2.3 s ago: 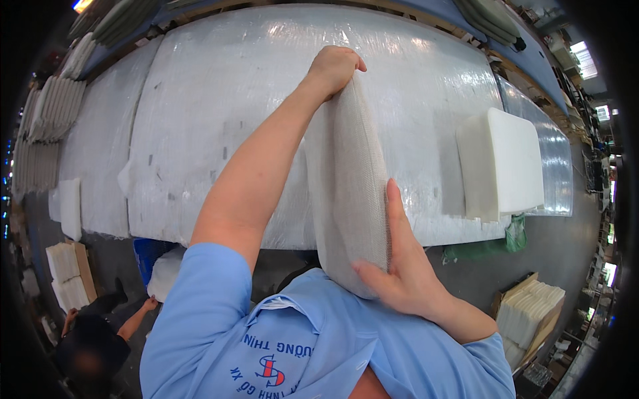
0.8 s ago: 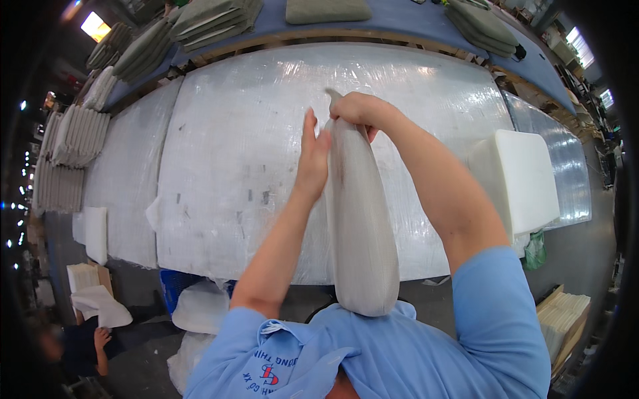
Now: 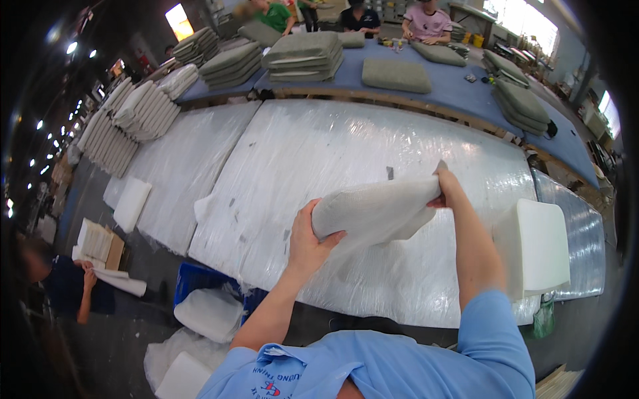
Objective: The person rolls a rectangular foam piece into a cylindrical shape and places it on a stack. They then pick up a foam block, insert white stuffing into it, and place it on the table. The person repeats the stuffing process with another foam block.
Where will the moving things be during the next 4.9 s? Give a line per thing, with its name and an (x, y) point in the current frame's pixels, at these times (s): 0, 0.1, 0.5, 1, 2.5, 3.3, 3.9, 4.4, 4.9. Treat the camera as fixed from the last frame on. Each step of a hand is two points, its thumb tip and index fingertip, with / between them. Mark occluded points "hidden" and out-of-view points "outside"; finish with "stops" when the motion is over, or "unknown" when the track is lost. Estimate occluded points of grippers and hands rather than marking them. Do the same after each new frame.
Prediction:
light gray fabric-covered cushion: (377, 212) (386, 215) (418, 245) (438, 257) (419, 230) (410, 227) (409, 216) (405, 221) (406, 224)
left hand: (341, 232)/(320, 201) (351, 226)/(334, 191) (423, 258)/(434, 228) (398, 219)/(389, 222) (427, 199)/(412, 172) (414, 138)/(406, 144) (416, 146)/(415, 146) (413, 146)/(415, 162) (406, 146)/(408, 164)
right hand: (434, 170)/(430, 181) (447, 186)/(438, 196) (482, 239)/(475, 231) (502, 261)/(486, 263) (434, 214)/(430, 198) (426, 231)/(427, 199) (414, 135)/(407, 143) (411, 131)/(419, 146) (407, 133)/(411, 145)

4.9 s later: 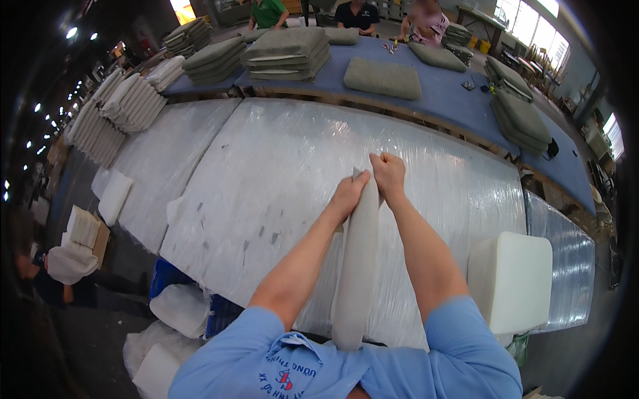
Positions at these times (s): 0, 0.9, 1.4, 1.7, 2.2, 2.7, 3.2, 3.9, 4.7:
light gray fabric-covered cushion: (357, 257) (382, 288) (356, 294) (359, 292) (353, 313) (349, 330) (349, 342) (345, 351) (348, 346)
left hand: (367, 172)/(370, 190) (309, 275)/(312, 275) (260, 274)/(268, 275) (263, 271)/(275, 267) (261, 298)/(279, 299) (293, 323)/(304, 321) (316, 313)/(313, 304) (325, 287)/(322, 284) (324, 289)/(324, 288)
right hand: (372, 154)/(377, 167) (447, 278)/(455, 264) (444, 280)/(421, 279) (450, 285)/(430, 277) (439, 298)/(431, 299) (428, 312)/(418, 315) (383, 310)/(382, 303) (356, 299)/(356, 292) (374, 282)/(378, 287)

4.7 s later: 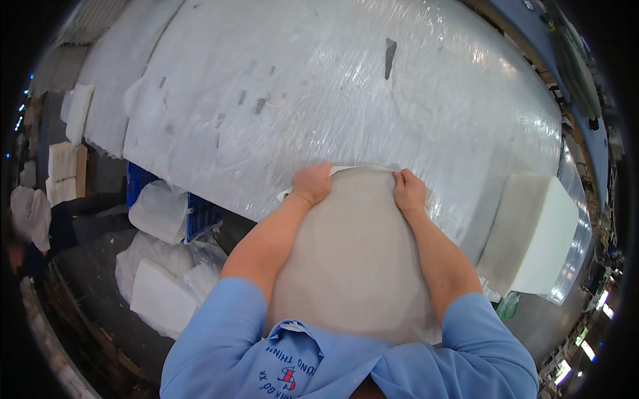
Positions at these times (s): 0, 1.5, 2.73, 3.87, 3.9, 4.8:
light gray fabric-covered cushion: (354, 257) (352, 273) (375, 241) (315, 304) (315, 305) (338, 393)
left hand: (328, 175)/(327, 173) (244, 264)/(264, 252) (246, 196)/(275, 191) (290, 287)/(278, 260) (294, 290)/(281, 264) (346, 394)/(343, 386)
right hand: (395, 174)/(398, 181) (479, 266)/(449, 267) (486, 214)/(457, 212) (332, 262)/(334, 247) (331, 264)/(333, 249) (317, 361)/(322, 347)

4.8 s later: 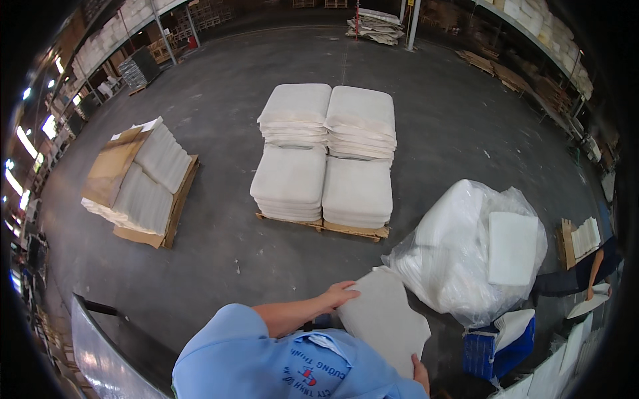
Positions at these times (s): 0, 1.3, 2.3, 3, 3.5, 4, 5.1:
light gray fabric-covered cushion: (384, 319) (355, 178) (354, 183) hidden hidden hidden hidden
left hand: (360, 293)/(358, 284) (330, 206)/(319, 212) (303, 242)/(298, 249) (281, 384)/(284, 382) outside outside outside
right hand: (415, 353)/(405, 352) (387, 197)/(392, 202) (361, 219)/(364, 221) (258, 270)/(261, 270) (190, 378)/(190, 376) outside outside

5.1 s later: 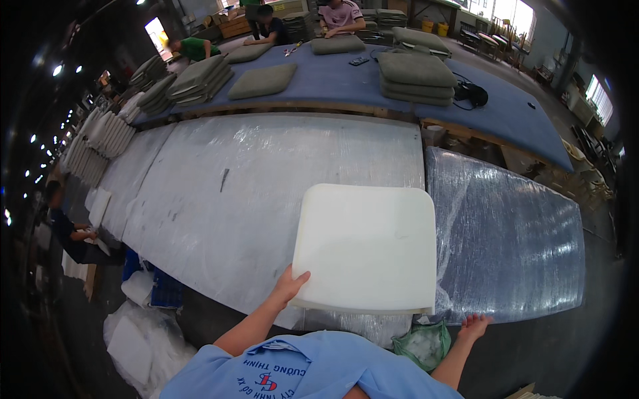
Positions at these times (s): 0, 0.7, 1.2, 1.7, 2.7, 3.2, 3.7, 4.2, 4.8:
bunch of white foam pads: (365, 247) (361, 247) (365, 245) (362, 246) (224, 254) (231, 259) (238, 255) stops
left hand: (309, 270)/(305, 263) (306, 268)/(302, 266) (312, 264)/(309, 261) (314, 264)/(311, 264) (182, 261)/(187, 261) (194, 264)/(195, 255) (218, 258)/(223, 252) (275, 277)/(282, 267) (312, 307)/(326, 276)
right hand: (492, 309)/(482, 307) (399, 236)/(400, 235) (499, 288)/(490, 285) (423, 267)/(429, 272) (280, 281)/(291, 283) (268, 281)/(278, 284) (308, 328)/(307, 326) (392, 361)/(390, 359) (409, 349)/(411, 343)

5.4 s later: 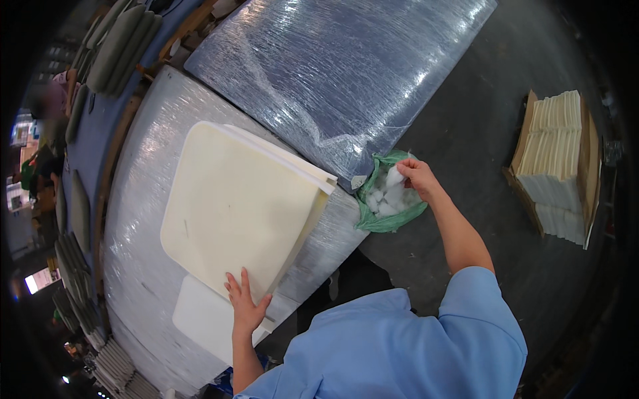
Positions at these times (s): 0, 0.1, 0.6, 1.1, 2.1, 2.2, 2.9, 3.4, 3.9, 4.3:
wad of white fiber stuffing: (396, 177) (399, 174) (400, 183) (400, 191) (394, 185) (388, 197) (347, 205) (339, 214) (335, 236) (347, 255)
right hand: (397, 163)/(395, 167) (402, 158)/(398, 161) (391, 184)/(386, 172) (391, 182)/(392, 185) (403, 169)/(402, 173) (397, 176)/(395, 180) (386, 196)/(390, 177) (386, 190)/(387, 176) (368, 207)/(364, 201) (354, 223)/(344, 218)

